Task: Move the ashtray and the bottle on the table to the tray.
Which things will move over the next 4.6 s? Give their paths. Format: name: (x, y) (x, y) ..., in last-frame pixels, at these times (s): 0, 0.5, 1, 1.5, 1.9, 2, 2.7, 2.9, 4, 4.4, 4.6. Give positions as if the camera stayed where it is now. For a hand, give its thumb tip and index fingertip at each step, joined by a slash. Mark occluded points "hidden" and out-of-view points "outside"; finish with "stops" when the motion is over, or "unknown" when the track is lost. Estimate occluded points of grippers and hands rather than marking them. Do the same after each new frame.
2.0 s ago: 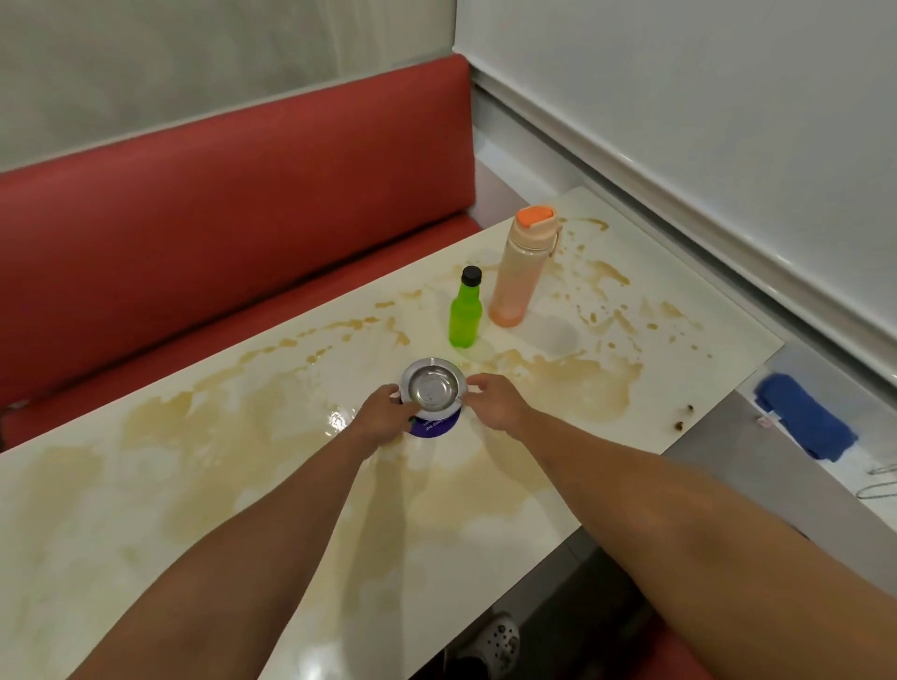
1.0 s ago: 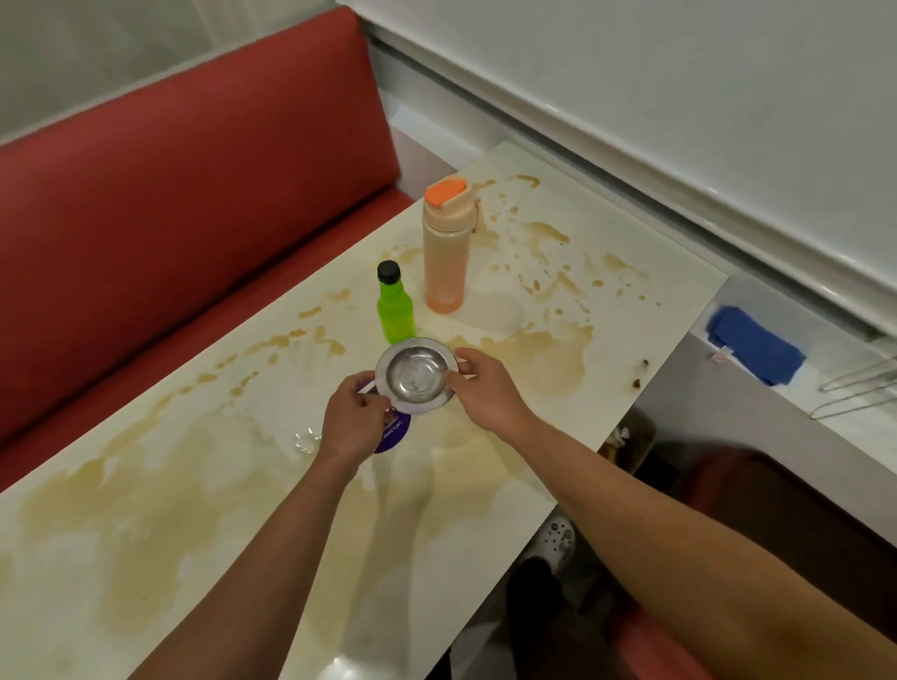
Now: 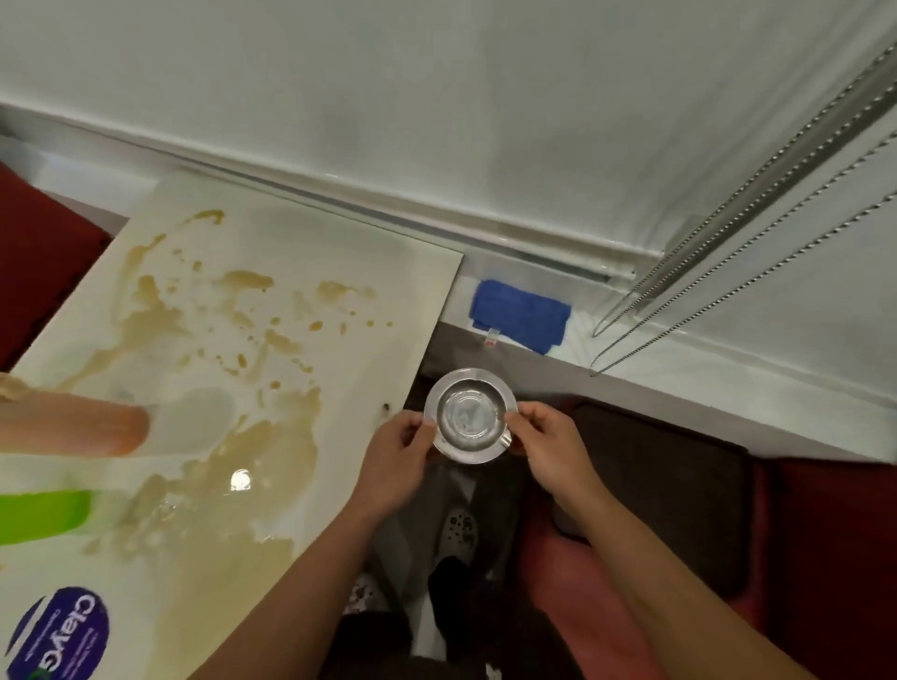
round metal ashtray: (469, 415) (579, 431) (596, 463) (602, 467) stops
green bottle with black cap: (31, 517) (31, 517) (31, 517) (31, 517) (31, 517) (31, 517) (31, 517) (31, 517) (51, 497) (155, 471) (283, 436)
peach water bottle with orange lid: (56, 423) (56, 423) (56, 423) (56, 423) (56, 423) (56, 423) (56, 423) (56, 423) (10, 420) (192, 391) (391, 371)
left hand: (432, 420)/(437, 436) (549, 417)/(556, 422) (569, 449)/(577, 446) (573, 459)/(571, 451) (525, 431)/(525, 414) (483, 423)/(486, 407) (61, 636)/(46, 615) outside outside (91, 454)/(70, 464) (249, 413)/(234, 413)
right hand: (507, 410)/(497, 414) (613, 452)/(603, 454) (616, 491)/(608, 481) (613, 492)/(613, 488) (570, 456)/(565, 447) (545, 442)/(541, 430) (124, 491)/(107, 486) outside outside (152, 409)/(134, 322) (376, 383)/(380, 282)

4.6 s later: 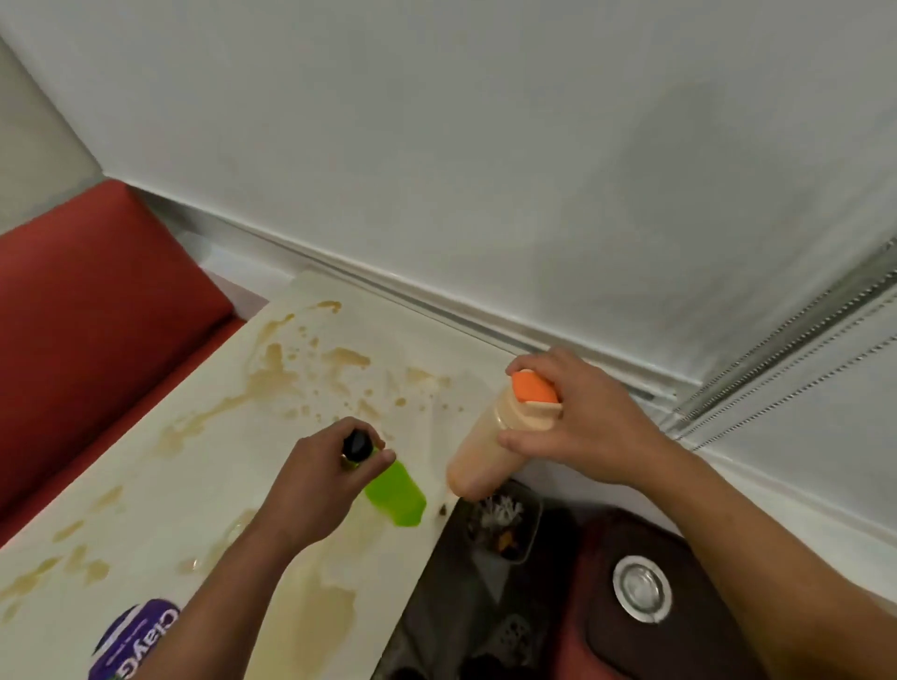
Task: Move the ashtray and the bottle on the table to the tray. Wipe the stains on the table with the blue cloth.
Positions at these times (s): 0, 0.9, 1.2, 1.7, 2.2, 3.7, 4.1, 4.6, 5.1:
green bottle with black cap: (388, 484) (737, 575) (770, 608) (768, 626) (755, 627) hidden (720, 622) stops
peach water bottle with orange lid: (502, 437) (783, 614) (795, 651) (791, 659) (800, 661) (814, 665) stops
blue cloth: (570, 418) (570, 418) (570, 418) (570, 418) (570, 418) (570, 418) (570, 418) (557, 412) (553, 423)
left hand: (390, 454)/(378, 453) (755, 581)/(753, 563) (782, 617)/(787, 603) (773, 634)/(778, 623) (767, 648)/(770, 615) (434, 527)/(430, 501) (435, 509)/(422, 467) (455, 524)/(420, 475) (444, 536)/(399, 495)
right hand: (503, 440)/(507, 374) (820, 610)/(854, 584) (832, 649)/(864, 625) (832, 668)/(859, 638) (827, 656)/(878, 633) (533, 478)/(530, 448) (530, 436)/(529, 410) (557, 449)/(564, 408) (550, 420)/(549, 422)

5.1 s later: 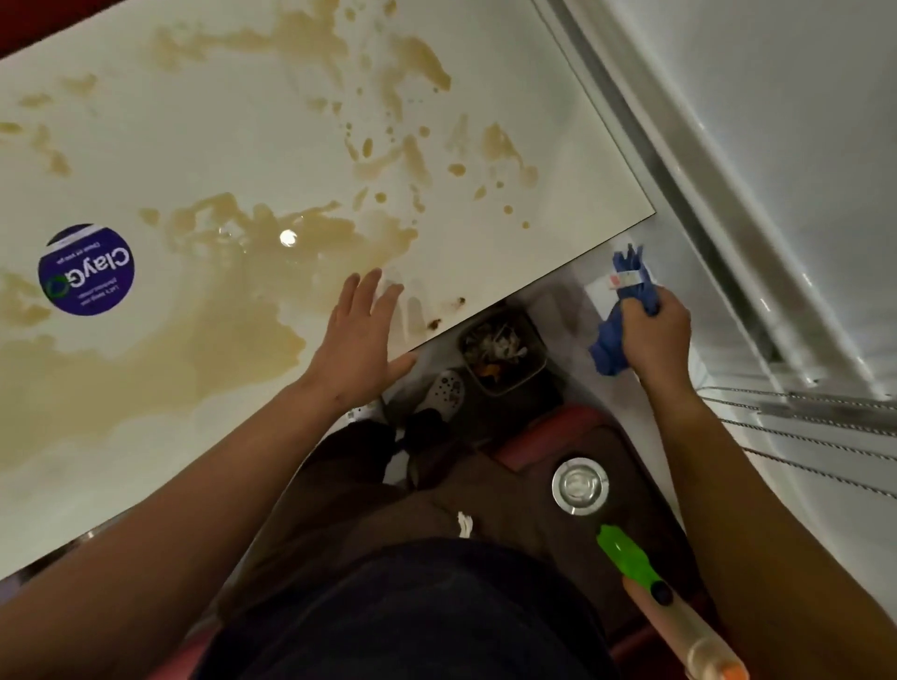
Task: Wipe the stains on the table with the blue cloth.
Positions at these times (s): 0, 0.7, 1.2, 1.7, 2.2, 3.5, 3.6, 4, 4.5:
blue cloth: (625, 311) (465, 278) (506, 239) (578, 251) (583, 302) (530, 236) (473, 228) (473, 280) (483, 317)
left hand: (416, 352)/(392, 280) (399, 351)/(400, 298) (381, 359)/(393, 297) (381, 359)/(389, 295) (374, 354)/(371, 292) (344, 359)/(335, 295) (346, 360)/(337, 295) (334, 368)/(322, 301) (337, 373)/(325, 306)
right hand: (625, 306)/(623, 308) (486, 284)/(459, 263) (506, 248)/(495, 215) (550, 256)/(558, 235) (558, 301)/(561, 267) (518, 242)/(512, 226) (463, 233)/(457, 217) (463, 279)/(450, 272) (476, 315)/(463, 316)

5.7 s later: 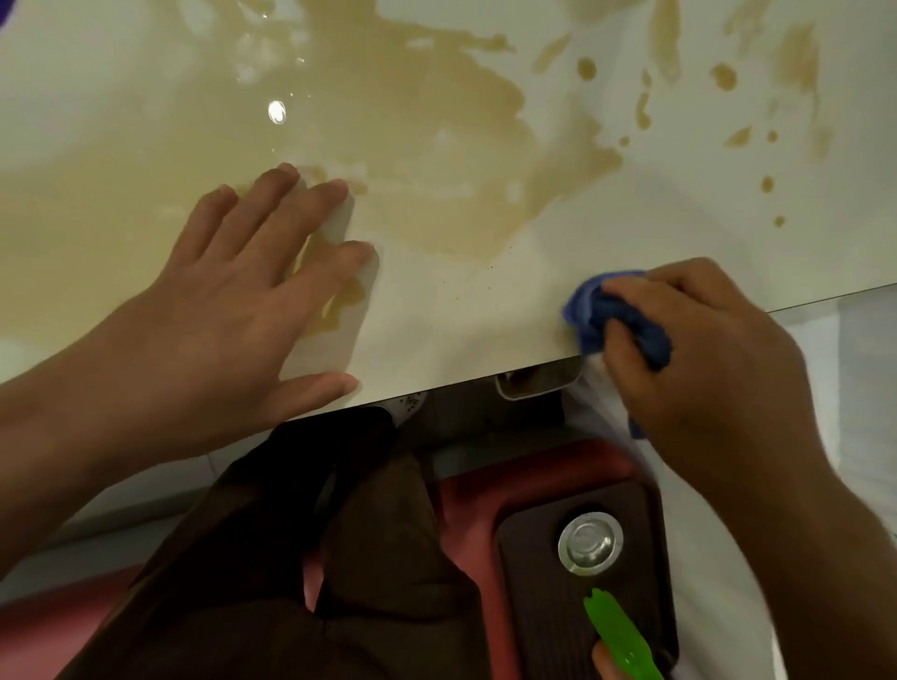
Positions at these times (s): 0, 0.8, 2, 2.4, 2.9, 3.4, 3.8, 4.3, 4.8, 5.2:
blue cloth: (614, 320) (497, 286) (642, 355) (657, 339) (671, 329) (584, 319) (520, 245) (555, 264) (789, 281) (590, 327)
left hand: (351, 376)/(349, 248) (363, 390)/(369, 247) (469, 385)/(505, 247) (459, 381)/(492, 255) (451, 378)/(490, 254) (429, 377)/(458, 248) (358, 348)/(348, 208) (355, 360)/(345, 214) (316, 345)/(339, 195) (334, 336)/(363, 176)
right hand: (620, 322)/(611, 284) (496, 286)/(489, 273) (634, 346)/(634, 330) (648, 330)/(647, 318) (662, 315)/(663, 311) (575, 322)/(572, 310) (522, 256)/(518, 239) (552, 274)/(553, 248) (812, 261)/(809, 244) (588, 320)/(597, 290)

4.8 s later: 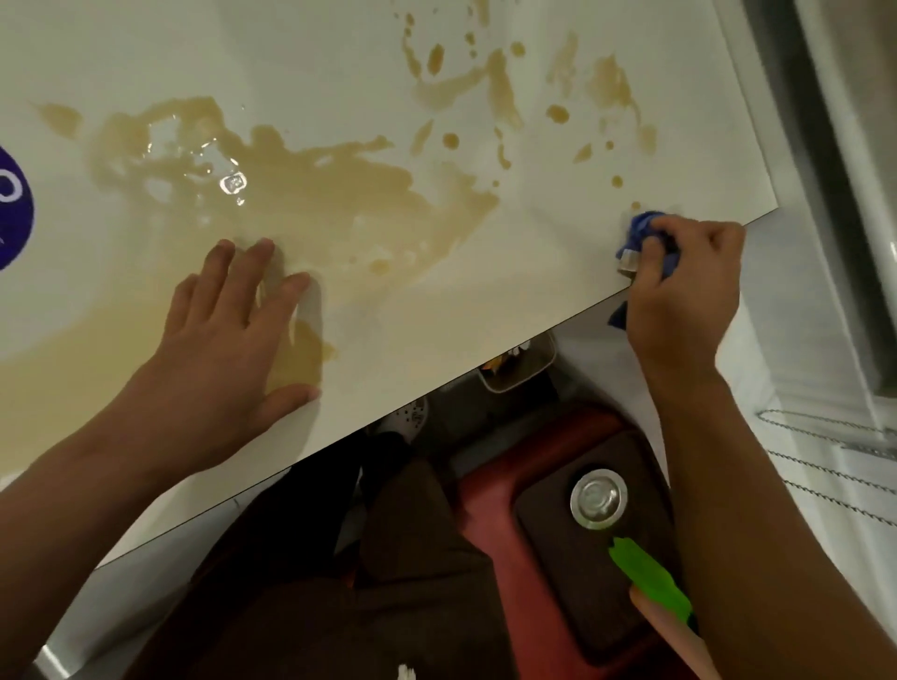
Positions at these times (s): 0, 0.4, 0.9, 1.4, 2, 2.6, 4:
blue cloth: (646, 252) (508, 328) (593, 300) (657, 199) (631, 193) (624, 195) (676, 108)
left hand: (306, 397)/(293, 284) (318, 387)/(306, 266) (401, 411)/(392, 269) (514, 305)/(504, 206) (503, 262)/(483, 187) (501, 221)/(457, 159) (494, 224)/(458, 143)
right hand: (653, 236)/(654, 221) (503, 324)/(506, 298) (588, 278)/(584, 256) (644, 198)/(654, 174) (611, 214)/(631, 175) (591, 213)/(625, 177) (654, 99)/(696, 66)

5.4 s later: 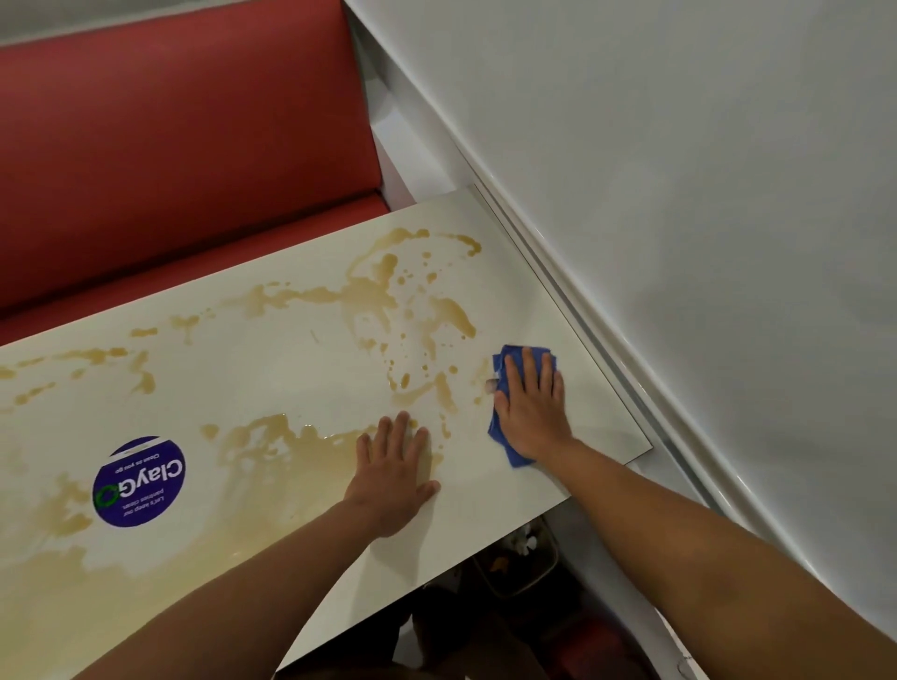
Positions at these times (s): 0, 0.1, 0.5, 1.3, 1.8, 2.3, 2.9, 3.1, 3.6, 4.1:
blue cloth: (521, 395) (518, 400) (489, 455) (485, 396) (476, 463) (461, 427) (450, 413) (462, 452) (457, 374) (432, 405)
left hand: (437, 475)/(417, 426) (426, 471)/(409, 419) (405, 469)/(371, 399) stops
right hand: (504, 391)/(514, 363) (497, 401)/(512, 370) (474, 472)/(476, 428) (472, 400)/(471, 371) (463, 483)/(457, 438) (449, 444)/(446, 404) (434, 420)/(433, 381) (454, 467)/(447, 426) (440, 378)/(443, 345) (418, 413)/(415, 379)

